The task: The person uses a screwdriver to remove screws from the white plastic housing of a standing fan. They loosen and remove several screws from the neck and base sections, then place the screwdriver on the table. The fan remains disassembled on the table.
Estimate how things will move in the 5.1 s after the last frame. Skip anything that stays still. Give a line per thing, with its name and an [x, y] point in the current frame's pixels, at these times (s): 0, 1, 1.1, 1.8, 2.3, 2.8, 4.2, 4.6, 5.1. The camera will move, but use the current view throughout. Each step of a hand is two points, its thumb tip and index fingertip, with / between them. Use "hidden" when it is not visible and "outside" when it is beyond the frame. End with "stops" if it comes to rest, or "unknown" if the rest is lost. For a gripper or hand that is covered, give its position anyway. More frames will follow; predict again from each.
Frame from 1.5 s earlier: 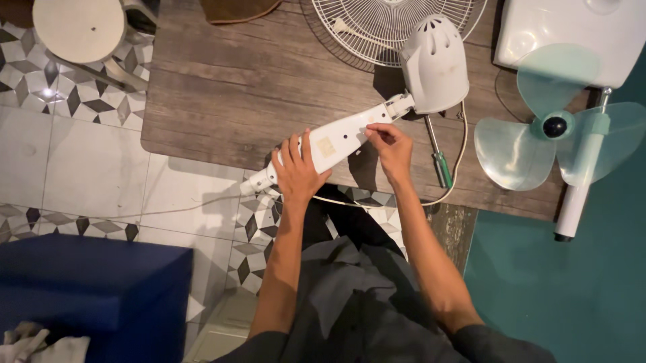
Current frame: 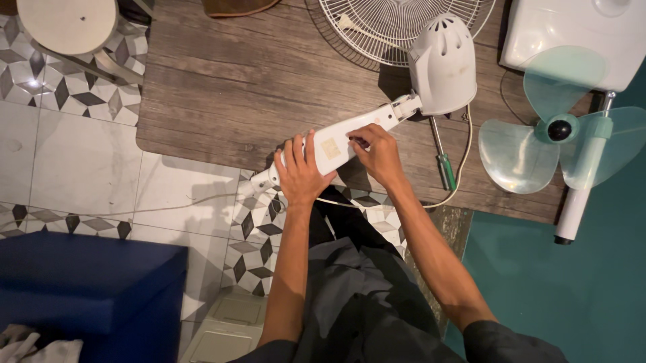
green-handled screwdriver: [442, 156] [442, 156] [442, 156] [442, 156] [442, 156] [444, 155] [411, 136] [377, 136] [364, 136]
left hand: [333, 171]/[309, 132] [334, 171]/[309, 130] [340, 169]/[309, 131] [350, 159]/[311, 129] stops
right hand: [351, 143]/[350, 134] [358, 148]/[367, 121] [358, 149]/[367, 121] [359, 150]/[367, 123] [407, 153]/[420, 134] [440, 171]/[457, 159] [415, 139]/[439, 121] [377, 141]/[395, 121] [360, 145]/[369, 123]

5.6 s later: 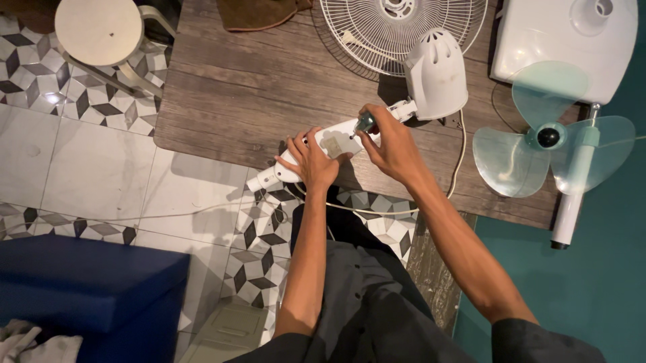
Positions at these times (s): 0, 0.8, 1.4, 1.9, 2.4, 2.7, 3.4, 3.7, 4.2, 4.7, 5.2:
green-handled screwdriver: [363, 125] [372, 124] [371, 127] [372, 131] [368, 132] [367, 128] [362, 132] [365, 132] [365, 133] [359, 136] [356, 136]
right hand: [357, 134]/[364, 110] [365, 131]/[375, 110] [360, 130]/[375, 117] [371, 131]/[388, 117] [365, 142]/[373, 121] [354, 135]/[372, 115] [361, 141]/[362, 117] [355, 134]/[373, 118] [356, 134]/[369, 122] [351, 141]/[364, 124] [348, 140]/[360, 123]

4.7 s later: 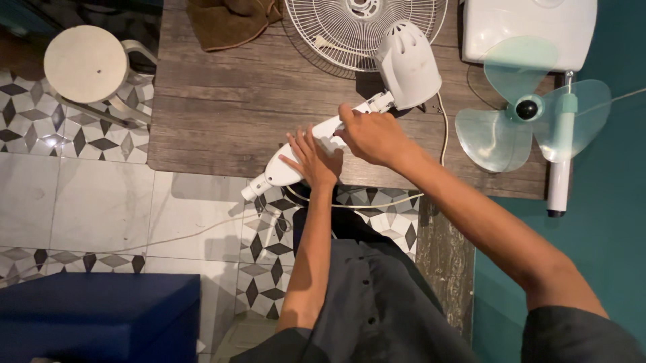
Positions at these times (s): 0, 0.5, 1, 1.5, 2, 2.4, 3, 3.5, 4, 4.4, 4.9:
left hand: [342, 151]/[308, 125] [341, 152]/[313, 123] [339, 152]/[328, 129] [339, 151]/[330, 133] [339, 151]/[329, 132] [342, 145]/[330, 132] [340, 149]/[321, 125] [339, 150]/[324, 128] [340, 145]/[331, 131] stops
right hand: [338, 134]/[349, 117] [336, 134]/[345, 117] [344, 136]/[344, 116] [336, 135]/[340, 115] [333, 136]/[336, 115] [333, 132]/[351, 114] [335, 132]/[349, 117] [332, 127]/[349, 117] [337, 131]/[347, 117] [337, 136]/[342, 117] [332, 126]/[351, 118]

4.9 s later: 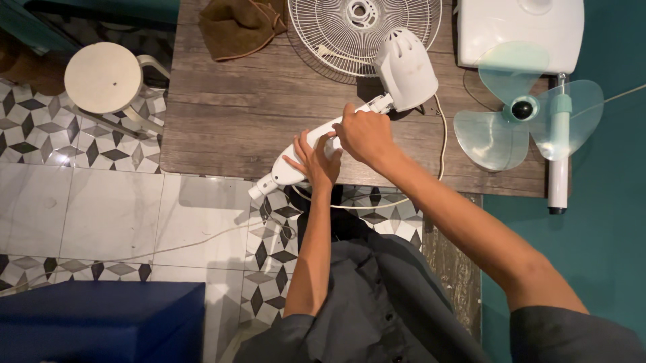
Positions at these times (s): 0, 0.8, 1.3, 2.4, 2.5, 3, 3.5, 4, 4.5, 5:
left hand: [340, 153]/[333, 137] [339, 151]/[331, 137] [341, 153]/[325, 131] [341, 152]/[323, 131] [341, 152]/[324, 129] [341, 152]/[326, 131] [343, 150]/[327, 129] [343, 147]/[333, 134] [343, 147]/[324, 130] [344, 144]/[321, 130]
right hand: [335, 128]/[352, 120] [333, 134]/[347, 121] [333, 126]/[348, 115] [341, 131]/[348, 116] [337, 125]/[349, 114] [344, 129]/[347, 116] [347, 135]/[343, 116] [337, 121]/[354, 112] [347, 129]/[352, 115] [349, 128]/[349, 110]

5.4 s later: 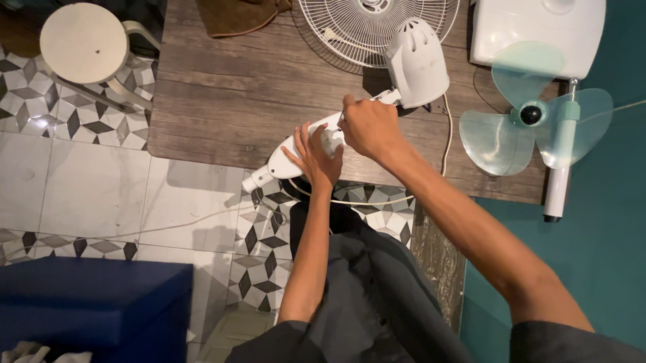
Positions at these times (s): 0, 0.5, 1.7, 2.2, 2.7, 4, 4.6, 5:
right hand: [343, 123]/[353, 112] [355, 125]/[358, 116] [352, 129]/[351, 120] [348, 128]/[363, 119] [355, 130]/[361, 124] [342, 135]/[353, 124] [355, 122]/[354, 116] [355, 131]/[356, 126]

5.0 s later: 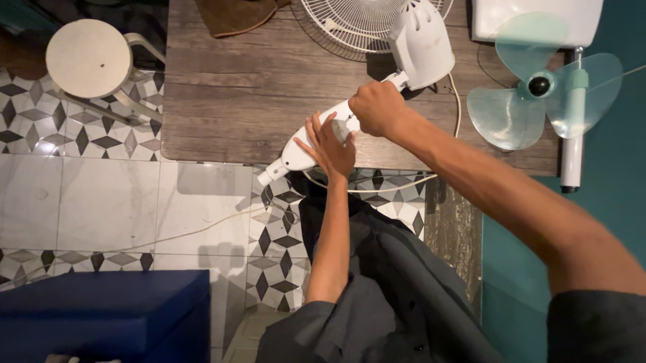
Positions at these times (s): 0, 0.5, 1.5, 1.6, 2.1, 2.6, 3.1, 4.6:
right hand: [366, 116]/[367, 111] [369, 123]/[366, 104] [356, 106]/[375, 98] [359, 114]/[367, 92] [359, 118]/[356, 103] [356, 109]/[367, 97] [367, 113]/[363, 98] [356, 112]/[370, 98]

